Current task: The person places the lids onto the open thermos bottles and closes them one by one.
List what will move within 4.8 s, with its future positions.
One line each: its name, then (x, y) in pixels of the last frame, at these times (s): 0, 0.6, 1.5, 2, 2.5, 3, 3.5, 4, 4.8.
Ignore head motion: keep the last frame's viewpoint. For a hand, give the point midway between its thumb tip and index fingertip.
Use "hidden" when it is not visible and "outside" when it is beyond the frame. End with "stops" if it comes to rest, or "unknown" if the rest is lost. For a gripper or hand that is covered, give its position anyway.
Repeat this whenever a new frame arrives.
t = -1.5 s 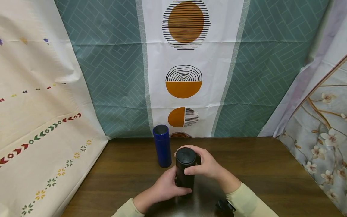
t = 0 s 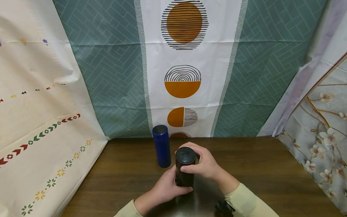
left hand: (190, 177) (189, 177) (189, 189) (189, 186) (190, 180) (188, 176) (189, 180) (188, 187) (190, 184)

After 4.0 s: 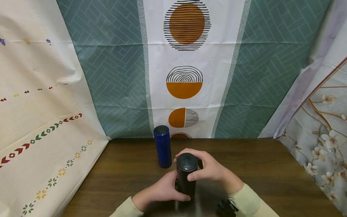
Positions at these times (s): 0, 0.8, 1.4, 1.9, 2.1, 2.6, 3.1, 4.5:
black thermos bottle: (187, 185) (187, 182) (188, 176) (191, 169) (193, 165) (197, 158) (199, 151) hidden
black thermos lid: (187, 163) (187, 161) (189, 156) (193, 149) (195, 145) (198, 138) (200, 133) hidden
left hand: (190, 188) (191, 185) (193, 177) (196, 169) (198, 166) (201, 158) (202, 153) unknown
right hand: (180, 167) (180, 166) (182, 160) (187, 151) (189, 148) (194, 140) (197, 134) unknown

